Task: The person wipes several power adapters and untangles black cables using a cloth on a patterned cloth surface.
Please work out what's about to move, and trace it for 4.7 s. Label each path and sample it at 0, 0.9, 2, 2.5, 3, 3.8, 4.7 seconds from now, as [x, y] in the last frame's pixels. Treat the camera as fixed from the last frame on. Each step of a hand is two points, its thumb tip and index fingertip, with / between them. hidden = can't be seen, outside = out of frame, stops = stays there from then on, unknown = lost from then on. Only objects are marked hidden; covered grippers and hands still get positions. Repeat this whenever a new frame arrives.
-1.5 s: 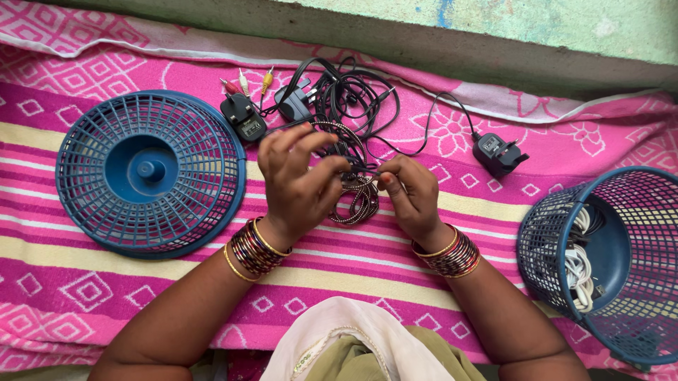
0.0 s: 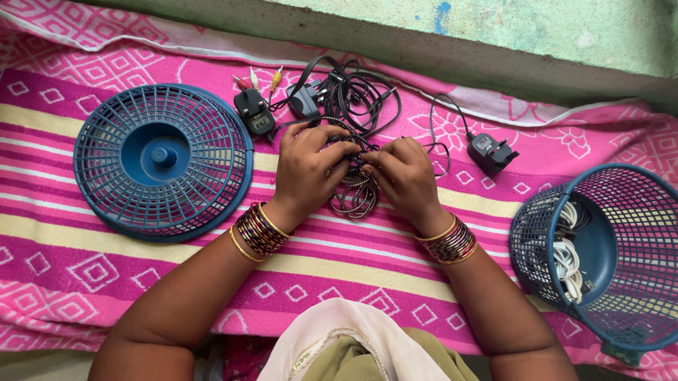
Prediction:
left hand: [350, 159]/[355, 149] [348, 160]/[335, 161] [339, 148]/[327, 143] [324, 133]/[311, 126] [323, 130]/[309, 127] [346, 153]/[342, 146] [348, 165]/[354, 144]
right hand: [364, 167]/[367, 157] [386, 167]/[386, 168] [374, 179]/[399, 190] [365, 236]/[403, 254] [488, 340]/[513, 341] [381, 195]/[395, 179] [371, 184]/[370, 178]

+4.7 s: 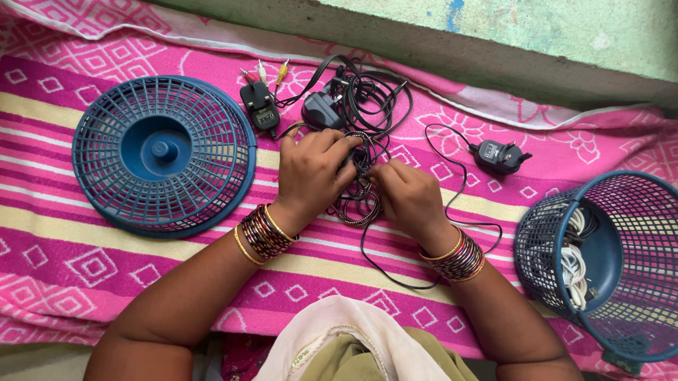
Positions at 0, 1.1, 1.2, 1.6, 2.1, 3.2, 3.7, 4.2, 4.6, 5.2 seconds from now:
tangled bunch of black cables and plugs: [353, 127] [349, 128] [348, 128] [351, 129] [350, 124] [353, 129] [354, 132] [354, 128] [352, 119] [327, 109]
left hand: [353, 160]/[359, 138] [347, 150]/[351, 143] [348, 155]/[352, 144] [354, 166]/[358, 152] [338, 149]/[349, 124] [363, 171]/[350, 161] [355, 160]/[357, 154] [352, 146]/[333, 126] [365, 198]/[377, 165] [368, 184]/[386, 160]
right hand: [375, 180]/[375, 174] [386, 169]/[389, 164] [378, 175]/[381, 165] [365, 188]/[363, 172] [381, 166]/[385, 162] [375, 168]/[381, 161] [383, 168]/[384, 168] [426, 143]/[423, 147] [468, 139]/[460, 141] [381, 183]/[386, 178]

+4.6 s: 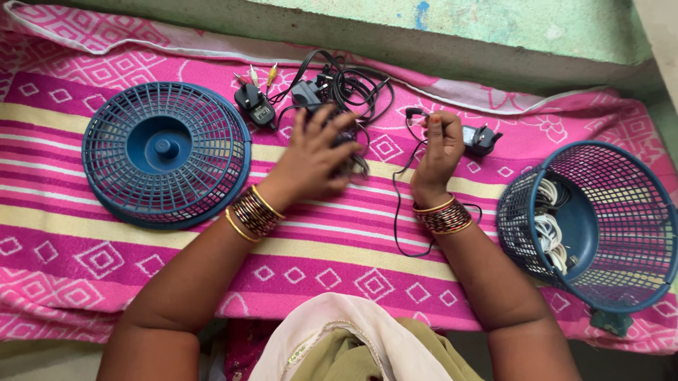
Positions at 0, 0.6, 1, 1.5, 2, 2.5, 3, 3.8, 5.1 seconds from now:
black power adapter with thin cord: [478, 140] [478, 140] [478, 140] [463, 131] [411, 153] [368, 184] [364, 170] [370, 186] [361, 178]
tangled bunch of black cables and plugs: [331, 106] [307, 99] stops
left hand: [348, 180]/[358, 148] [348, 163]/[362, 138] [359, 190]/[372, 168] [359, 182]/[359, 177] [357, 172]/[366, 160] [374, 193]/[376, 149] [358, 174]/[364, 133] [363, 200]/[368, 158] [361, 200]/[362, 146]
right hand: [437, 118]/[430, 121] [360, 161]/[364, 157] [439, 118]/[434, 115] [452, 134]/[461, 114] [414, 127]/[401, 129] [385, 166]/[365, 153] [387, 161]/[377, 143] [387, 165]/[375, 154] [374, 164]/[370, 146]

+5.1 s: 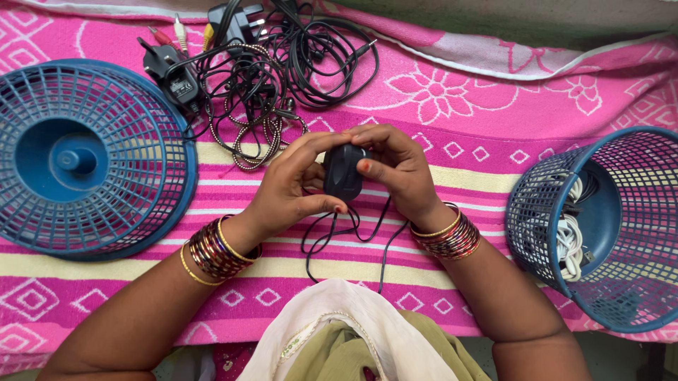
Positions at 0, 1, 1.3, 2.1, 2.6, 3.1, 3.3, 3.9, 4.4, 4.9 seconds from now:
black power adapter with thin cord: [344, 171] [337, 173] [334, 167] [335, 169] [337, 166] [338, 164] [322, 141] [325, 159] [350, 189] [333, 179]
small teal cloth: [614, 309] [614, 309] [614, 309] [614, 309] [614, 309] [614, 309] [614, 309] [614, 309] [520, 266] [363, 194]
left hand: [343, 212]/[345, 140] [331, 165]/[328, 137] [347, 193]/[332, 140] [344, 193]/[339, 147] [333, 195]/[319, 130] [343, 194]/[335, 142] [327, 170]/[308, 127] [331, 189]/[333, 139] [360, 217]/[352, 164] [354, 209]/[337, 151]
right hand: [360, 166]/[356, 140] [349, 179]/[332, 141] [350, 177]/[334, 140] [336, 205]/[333, 137] [334, 201]/[338, 137] [341, 184]/[342, 146] [345, 181]/[344, 180] [613, 302]/[611, 300] [609, 286]/[614, 284] [389, 193]/[398, 185]

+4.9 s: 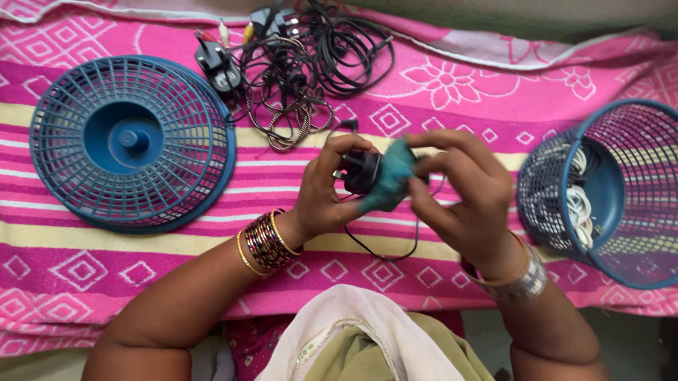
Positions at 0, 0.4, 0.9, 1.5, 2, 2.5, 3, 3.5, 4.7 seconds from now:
black power adapter with thin cord: [362, 171] [363, 167] [369, 165] [367, 168] [361, 163] [359, 163] [361, 165] [362, 164] [354, 155]
small teal cloth: [392, 177] [380, 155] [400, 166] [399, 139] [389, 151] [382, 158] [383, 143] [403, 157] [380, 161]
left hand: [381, 199]/[365, 146] [378, 189]/[372, 144] [376, 191]/[373, 145] [377, 192]/[372, 146] [375, 189]/[366, 144] [372, 188]/[364, 143] [375, 193]/[364, 147] [376, 194]/[366, 145] [371, 176]/[354, 136]
right hand: [414, 178]/[422, 168] [385, 164]/[392, 146] [395, 186]/[394, 180] [398, 160]/[391, 156] [391, 162]/[388, 158] [385, 170]/[382, 167] [390, 150]/[385, 146] [392, 158]/[397, 147] [386, 165]/[380, 156]

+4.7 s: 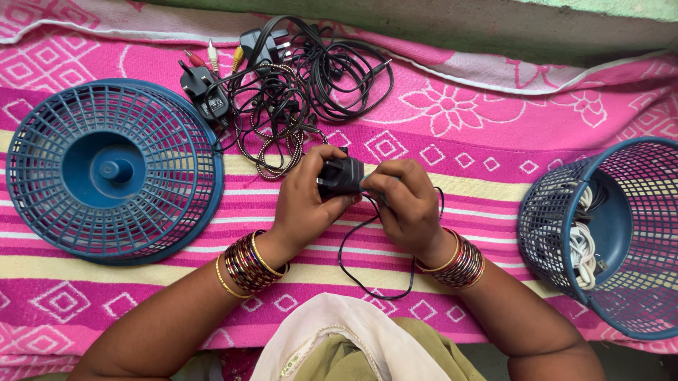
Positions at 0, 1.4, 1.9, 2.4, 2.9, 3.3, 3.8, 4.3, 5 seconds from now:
black power adapter with thin cord: [341, 177] [351, 180] [360, 186] [351, 165] [352, 166] [369, 196] [355, 183] [351, 188] [344, 181]
small teal cloth: [368, 188] [383, 189] [390, 181] [370, 179] [373, 182] [398, 166] [391, 172] [390, 180] [396, 189]
left hand: [360, 199]/[342, 157] [355, 204]/[352, 160] [369, 215]/[369, 159] [358, 205]/[356, 143] [357, 203]/[356, 140] [367, 231]/[377, 161] [364, 217]/[364, 153] [361, 214]/[364, 158] [355, 206]/[357, 151]
right hand: [374, 188]/[368, 181] [375, 187]/[377, 176] [376, 181]/[382, 165] [367, 188]/[367, 174] [366, 184]/[367, 173] [385, 161]/[387, 154] [376, 170]/[377, 161] [378, 177]/[376, 166] [378, 181]/[386, 169]

